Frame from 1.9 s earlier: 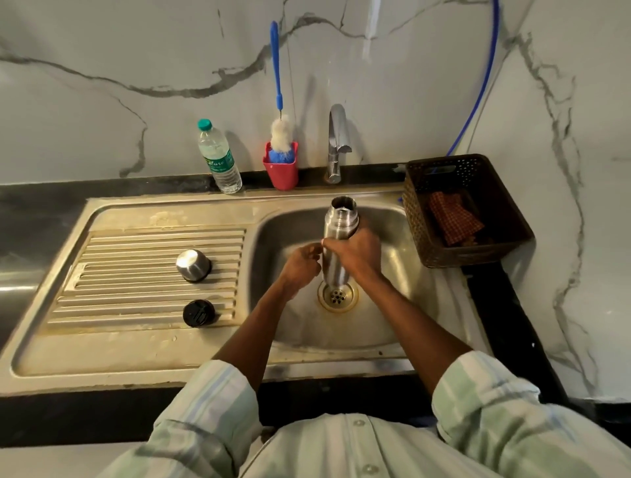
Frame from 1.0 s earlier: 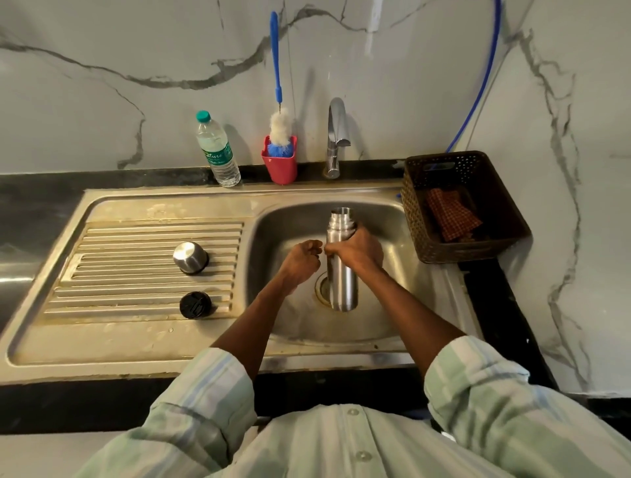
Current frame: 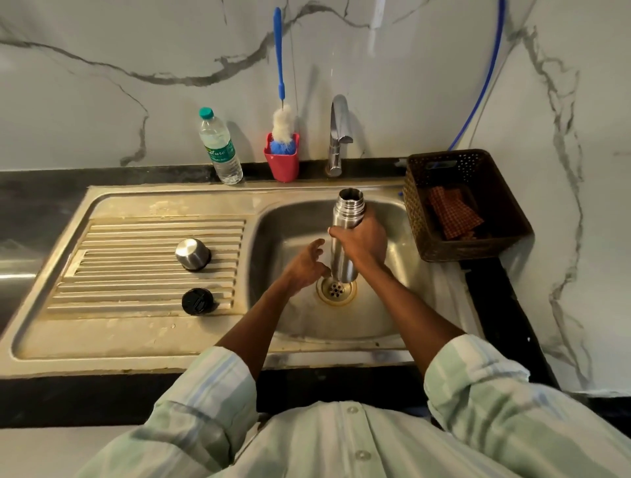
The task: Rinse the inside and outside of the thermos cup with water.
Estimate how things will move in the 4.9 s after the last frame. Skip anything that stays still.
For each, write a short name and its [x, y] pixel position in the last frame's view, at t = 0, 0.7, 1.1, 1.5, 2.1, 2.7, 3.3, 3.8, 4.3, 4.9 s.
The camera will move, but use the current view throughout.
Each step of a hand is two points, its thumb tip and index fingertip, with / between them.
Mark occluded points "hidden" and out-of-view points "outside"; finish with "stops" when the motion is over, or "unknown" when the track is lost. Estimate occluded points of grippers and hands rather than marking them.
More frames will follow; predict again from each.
stainless steel thermos: [346, 237] [339, 249] [330, 271] [323, 262] [344, 220] [342, 204] [342, 209] [342, 208] [343, 214] [340, 216]
left hand: [328, 279]/[320, 246] [343, 275]/[329, 248] [333, 265]/[331, 278] [329, 243]/[331, 267] [325, 175]/[325, 185] [329, 161]/[334, 164] [354, 191]/[341, 171] [356, 190]/[343, 171] [344, 191]/[352, 176] [353, 185]/[344, 174]
right hand: [329, 231]/[353, 216] [333, 212]/[346, 228] [361, 224]/[353, 241] [343, 248]/[339, 251] [331, 220]/[349, 207] [328, 210]/[346, 196] [325, 210]/[344, 190] [330, 205]/[345, 180] [340, 192]/[342, 184] [332, 200]/[341, 195]

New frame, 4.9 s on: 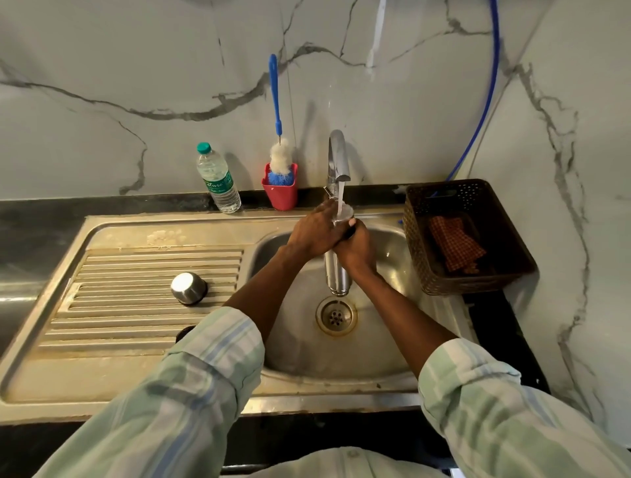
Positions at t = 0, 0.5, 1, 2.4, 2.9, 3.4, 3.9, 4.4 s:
stainless steel thermos: [339, 249] [336, 242] [336, 240] [332, 242] [339, 244] [319, 233] [324, 235] [336, 227]
left hand: [351, 220]/[342, 206] [340, 215]/[322, 204] [329, 216]/[314, 208] [344, 253]/[329, 232] [338, 231]/[328, 221] [302, 220]/[298, 225] [309, 249]/[308, 248] [343, 238]/[329, 225]
right hand: [331, 233]/[339, 227] [323, 227]/[336, 194] [306, 230]/[317, 196] [317, 217]/[335, 203] [321, 212]/[324, 212] [347, 235]/[348, 237] [327, 237]/[348, 213] [319, 217]/[347, 187]

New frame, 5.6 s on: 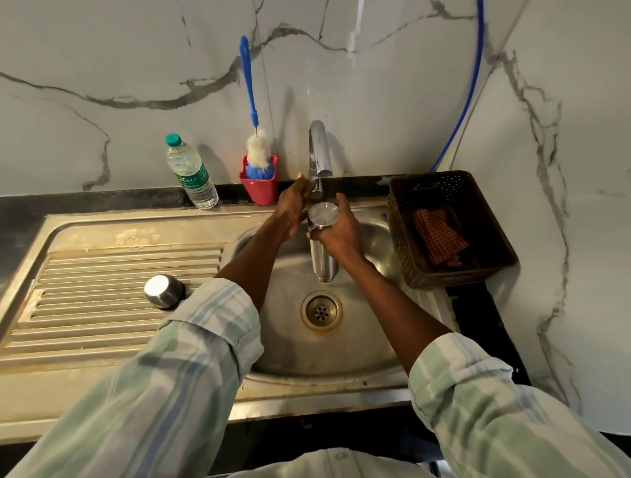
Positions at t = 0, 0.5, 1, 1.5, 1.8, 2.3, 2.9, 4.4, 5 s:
stainless steel thermos: [323, 242] [322, 251] [311, 251] [307, 240] [314, 239] [329, 225] [337, 228] [284, 229] [93, 243]
left hand: [304, 178]/[320, 185] [322, 258]/[318, 222] [324, 258]/[300, 227] [322, 245]/[292, 214] [329, 243]/[296, 210] [285, 245]/[285, 231] [285, 259]/[290, 257] [231, 284]/[233, 268] [73, 297]/[50, 275]
right hand: [307, 233]/[340, 194] [306, 242]/[335, 208] [302, 227]/[322, 211] [298, 265]/[309, 233] [298, 251]/[320, 220] [306, 248]/[343, 217] [315, 251]/[353, 225] [254, 262]/[289, 223] outside/[42, 239]

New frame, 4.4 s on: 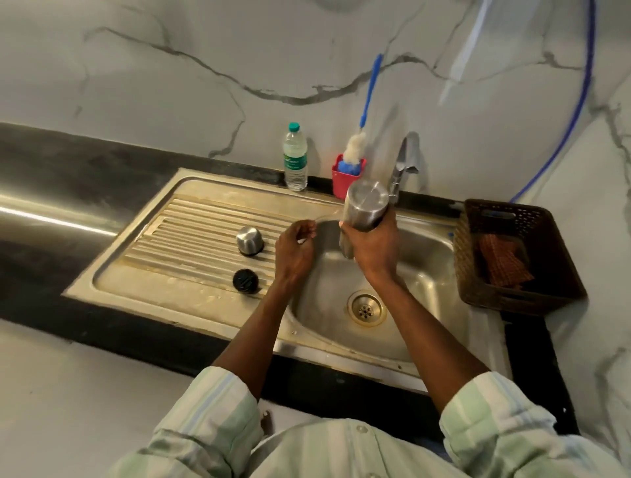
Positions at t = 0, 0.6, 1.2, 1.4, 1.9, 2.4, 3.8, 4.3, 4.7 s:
stainless steel thermos: [360, 217] [216, 188] [215, 204] [216, 205] [215, 200] [215, 200] [232, 199] [221, 189] [210, 199]
left hand: [312, 239]/[316, 228] [203, 214]/[192, 195] [200, 223]/[192, 208] [200, 225]/[190, 207] [207, 230]/[205, 229] [292, 238]/[290, 235] [244, 199]/[229, 203] [227, 198]/[210, 181] [221, 217]/[197, 194]
right hand: [339, 222]/[374, 202] [169, 192]/[202, 166] [166, 204]/[199, 179] [167, 208]/[200, 181] [236, 211]/[241, 209] [336, 245]/[333, 247] [265, 198]/[261, 200] [254, 202]/[251, 203] [247, 212]/[242, 213]

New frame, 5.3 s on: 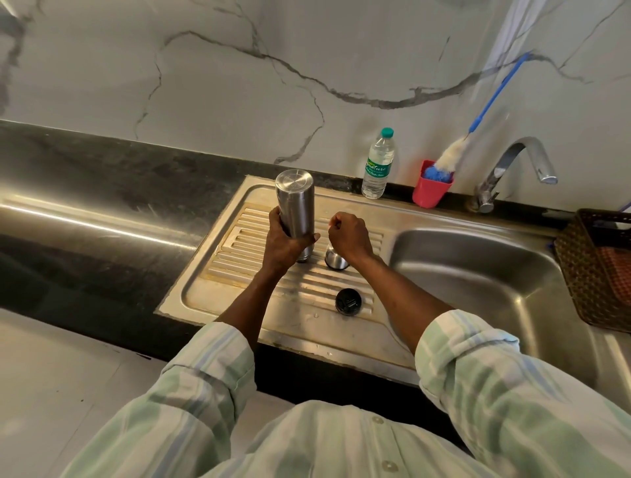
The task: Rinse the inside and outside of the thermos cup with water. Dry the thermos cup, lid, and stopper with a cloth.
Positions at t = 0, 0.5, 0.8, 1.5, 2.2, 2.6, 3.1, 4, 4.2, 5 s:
stainless steel thermos: [298, 214] [297, 228] [297, 228] [297, 228] [297, 228] [297, 228] [297, 228] [309, 199] [361, 188] [455, 265]
red checkered cloth: [617, 273] [617, 273] [617, 273] [623, 277] [602, 260] outside [453, 260] [381, 218] [426, 201] [455, 257]
left hand: [320, 237]/[286, 208] [311, 242]/[294, 235] [385, 253]/[380, 248] outside/[630, 257] outside/[627, 258] [591, 259]/[598, 244] [417, 255]/[423, 246] [329, 206]/[303, 187] [382, 175]/[365, 172] [458, 240]/[483, 254]
right hand: [338, 228]/[330, 231] [350, 232]/[344, 233] [411, 244]/[407, 245] outside outside outside [478, 255]/[470, 250] [380, 214]/[382, 204] [431, 196]/[430, 185] [470, 275]/[470, 251]

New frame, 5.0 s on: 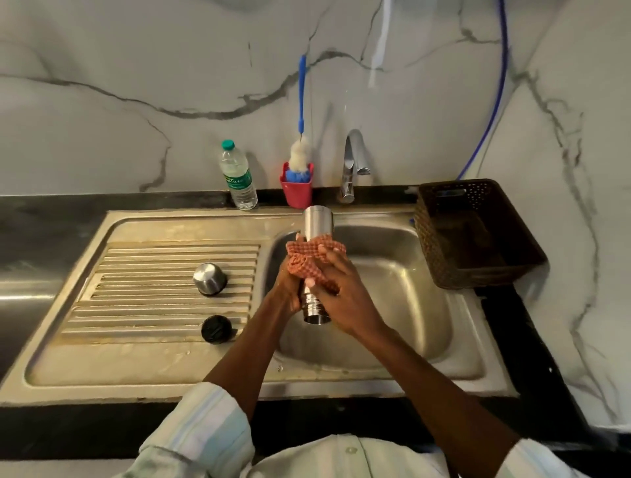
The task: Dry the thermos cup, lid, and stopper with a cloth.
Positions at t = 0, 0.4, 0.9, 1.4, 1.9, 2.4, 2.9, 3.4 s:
stainless steel thermos: [317, 264] [320, 264] [328, 259] [333, 250] [329, 248] [331, 247] [329, 243] [318, 246]
red checkered cloth: [314, 257] [311, 245] [323, 229] [335, 199] [339, 188] [334, 181] [325, 192] [318, 215]
left hand: [306, 242]/[330, 251] [306, 252]/[327, 259] [319, 238]/[336, 247] [320, 229]/[335, 230] [325, 230]/[338, 235] [316, 223]/[336, 234] [318, 222]/[339, 228] [307, 225]/[327, 229]
right hand: [307, 280]/[308, 254] [305, 263]/[306, 239] [316, 246]/[321, 221] [327, 223]/[333, 196] [333, 208]/[339, 180] [330, 193]/[336, 169] [319, 208]/[323, 182] [311, 236]/[314, 209]

